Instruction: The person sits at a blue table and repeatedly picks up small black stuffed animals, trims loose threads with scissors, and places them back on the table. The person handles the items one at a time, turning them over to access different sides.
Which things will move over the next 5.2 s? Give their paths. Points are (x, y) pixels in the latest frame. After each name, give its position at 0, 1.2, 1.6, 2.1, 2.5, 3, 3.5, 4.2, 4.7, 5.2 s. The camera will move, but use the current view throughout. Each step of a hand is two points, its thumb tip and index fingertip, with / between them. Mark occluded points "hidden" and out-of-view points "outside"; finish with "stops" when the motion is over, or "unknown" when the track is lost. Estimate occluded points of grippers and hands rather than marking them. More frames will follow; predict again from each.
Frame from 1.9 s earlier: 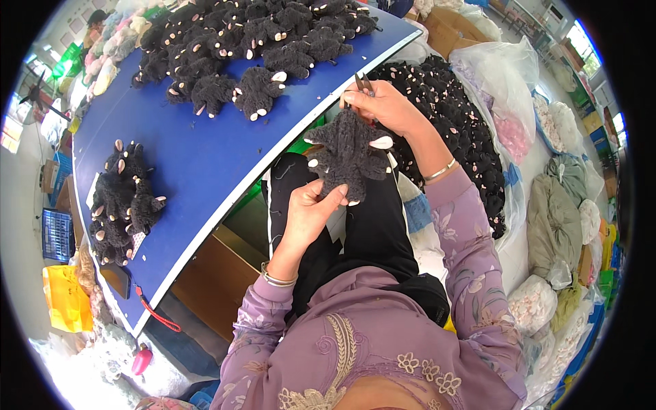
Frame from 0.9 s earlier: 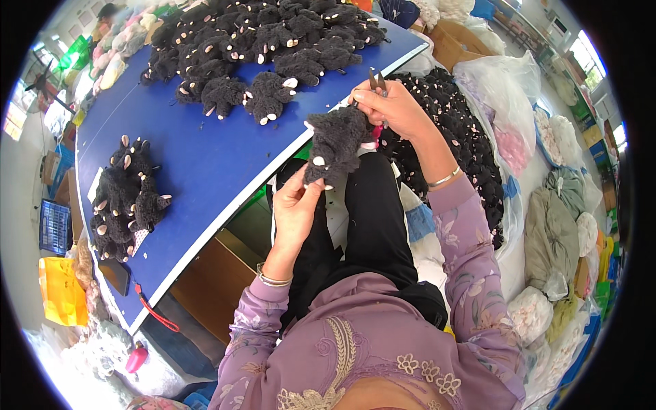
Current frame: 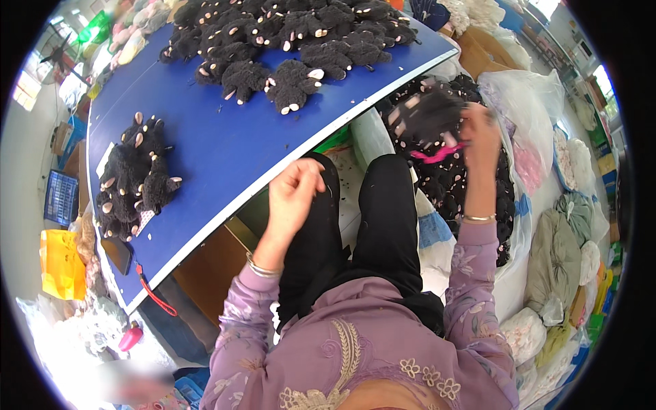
black stuffed animal: (293, 85) (367, 157) (362, 160) (358, 155) (336, 142) (345, 162) (325, 148) (337, 151) hidden hidden
black stuffed animal: (244, 80) (244, 80) (244, 80) (244, 80) (244, 80) (244, 80) (244, 80) (244, 80) (247, 79) (241, 95)
thread snips with pink cord: (472, 125) (405, 130) (405, 133) (392, 124) (393, 140) (396, 140) (363, 172) (367, 177) (402, 167) (390, 173)
left hand: (314, 165)/(320, 168) (342, 163)/(335, 139) (334, 152)/(345, 148) (360, 181)/(363, 166) (349, 167)/(348, 159) (342, 166)/(342, 149) (325, 154)/(322, 144) (327, 153)/(330, 146) (260, 97)/(244, 78) (238, 108)/(232, 100)
right hand: (470, 108)/(462, 112) (383, 143)/(374, 129) (380, 147)/(369, 130) (374, 129)/(365, 125) (381, 130)/(372, 139) (372, 141)/(369, 146) (337, 177)/(338, 167) (348, 178)/(353, 172) (386, 172)/(380, 173) (374, 180)/(369, 182)

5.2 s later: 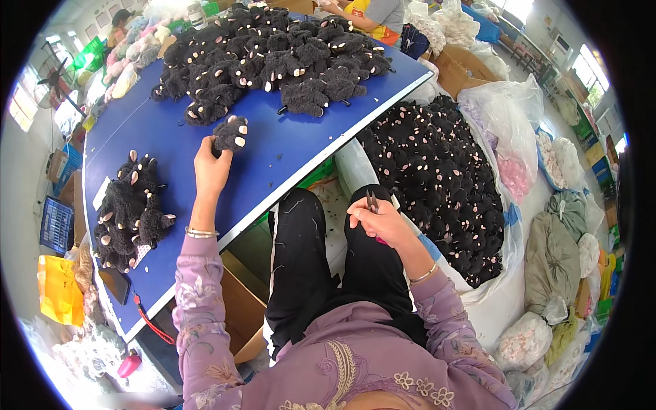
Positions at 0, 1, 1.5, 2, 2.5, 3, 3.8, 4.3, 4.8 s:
black stuffed animal: (230, 135) (329, 210) (340, 230) (335, 235) (338, 185) (323, 183) (346, 219) (324, 199) (342, 203)
thread snips with pink cord: (372, 203) (369, 196) (375, 200) (370, 200) (382, 190) (420, 166) (405, 166) (366, 192) (404, 159)
left hand: (228, 147)/(221, 140) (322, 214)/(325, 197) (351, 231)/(348, 212) (332, 250)/(340, 219) (333, 206)/(339, 186) (312, 198)/(318, 179) (335, 220)/(344, 211) (286, 207)/(310, 173) (330, 210)/(331, 176)
right hand: (356, 211)/(352, 213) (344, 199)/(342, 191) (355, 197)/(354, 199) (350, 196)/(347, 200) (360, 183)/(364, 184) (397, 156)/(401, 176) (379, 173)/(378, 166) (343, 200)/(342, 197) (377, 168)/(372, 169)

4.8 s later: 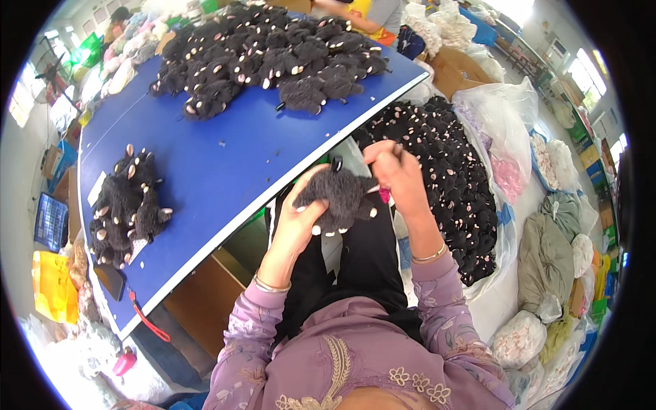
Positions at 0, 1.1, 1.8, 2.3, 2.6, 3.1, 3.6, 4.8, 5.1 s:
black stuffed animal: (337, 198) (348, 217) (329, 217) (342, 219) (343, 225) (302, 184) (314, 192) (317, 212) (324, 208)
thread snips with pink cord: (398, 156) (377, 166) (368, 175) (369, 178) (366, 180) (354, 192) (354, 195) (351, 214) (356, 211)
left hand: (325, 206)/(325, 172) (341, 251)/(335, 205) (316, 219)/(309, 206) (331, 228)/(331, 219) (334, 236)/(331, 229) (299, 204)/(292, 200) (308, 211)/(302, 203) stops
right hand: (371, 165)/(366, 165) (356, 167)/(364, 182) (349, 171)/(357, 187) (349, 173)/(357, 190) (348, 174)/(356, 190) (340, 188)/(339, 187) (332, 206)/(329, 196) (333, 232)/(335, 226) (339, 230)/(348, 223)

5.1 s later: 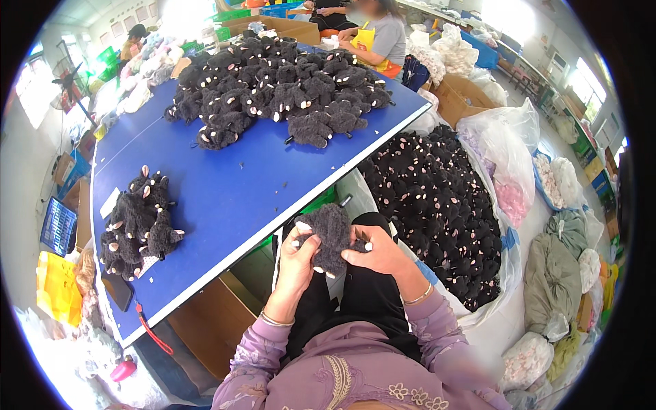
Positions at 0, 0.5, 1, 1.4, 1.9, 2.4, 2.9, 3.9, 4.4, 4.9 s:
black stuffed animal: (329, 236) (324, 228) (331, 234) (304, 203) (301, 193) (309, 200) (307, 202) (308, 207) (322, 207) (447, 183)
thread snips with pink cord: (360, 239) (354, 235) (359, 231) (382, 211) (354, 222) (379, 197) (346, 233) (356, 230) (360, 236) (475, 192)
left hand: (317, 237)/(312, 231) (312, 233)/(309, 230) (335, 248)/(338, 242) (310, 214)/(316, 210) (313, 198)/(321, 197) (324, 209)/(323, 202) (324, 206)/(311, 182) (321, 217)/(319, 206) (320, 212)/(326, 213) (321, 208)/(327, 217)
right hand: (343, 257)/(351, 250) (338, 243)/(338, 228) (341, 242)/(346, 234) (358, 212)/(359, 212) (332, 222)/(340, 204) (354, 203)/(357, 208) (327, 233)/(336, 225) (337, 228)/(347, 217) (345, 236)/(353, 230) (460, 187)/(469, 177)

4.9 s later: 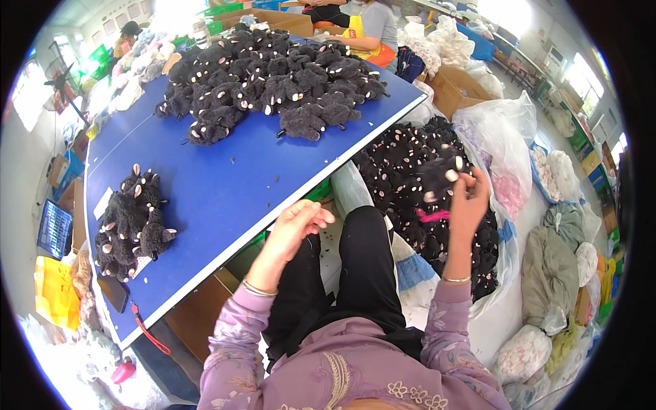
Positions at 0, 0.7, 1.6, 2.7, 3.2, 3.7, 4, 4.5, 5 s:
black stuffed animal: (210, 128) (210, 128) (247, 154) (274, 171) (247, 194) (341, 217) (347, 192) (325, 208) (329, 209)
thread snips with pink cord: (470, 186) (351, 146) (344, 140) (345, 132) (361, 159) (366, 203) (389, 204) (362, 216) (362, 217)
bunch of black stuffed animals: (278, 89) (278, 89) (253, 108) (284, 131) stops
left hand: (313, 203)/(319, 212) (208, 144)/(214, 151) (248, 112)/(241, 116) (285, 184)/(277, 160) (249, 212)/(244, 185) (324, 228)/(337, 198) (328, 208)/(327, 191) (332, 214)/(330, 202) (335, 213)/(337, 203)
right hand: (456, 181)/(465, 171) (342, 142)/(339, 151) (337, 138)/(339, 138) (338, 126)/(340, 131) (352, 152)/(344, 165) (347, 209)/(345, 198) (360, 205)/(363, 193) (341, 220)/(344, 213) (341, 223)/(346, 215)

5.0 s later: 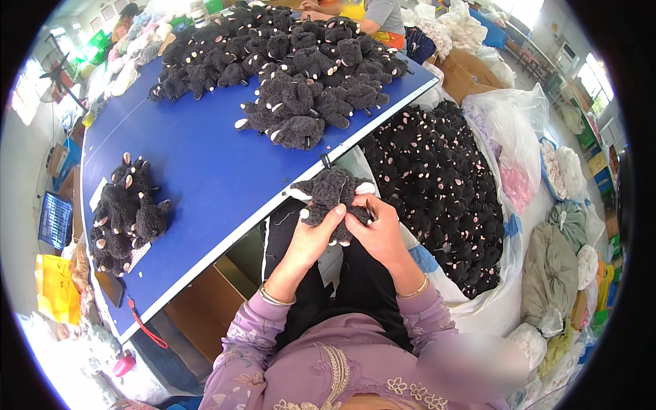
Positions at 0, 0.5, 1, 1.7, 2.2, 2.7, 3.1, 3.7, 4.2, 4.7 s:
black stuffed animal: (333, 201) (326, 208) (327, 208) (336, 224) (326, 222) (318, 210) (310, 212) (308, 207) (319, 211) (331, 218)
thread snips with pink cord: (369, 211) (381, 211) (391, 187) (358, 201) (398, 185) (386, 194) (412, 188) (402, 195) (382, 190) (374, 200)
left hand: (340, 206)/(342, 194) (320, 201)/(325, 190) (314, 200)/(323, 192) (339, 220)/(339, 207) (317, 215)/(323, 203) (309, 206)/(315, 194) (300, 209)/(307, 196) (299, 215)/(303, 195) (317, 219)/(319, 200) (323, 226)/(331, 205)
right hand: (346, 217)/(351, 208) (353, 221)/(361, 217) (364, 189)/(364, 191) (344, 204)/(348, 199) (380, 175)/(374, 194) (358, 197)/(361, 190) (377, 187)/(382, 192) (376, 213)/(381, 214) (356, 198)/(357, 184) (349, 214)/(350, 209)

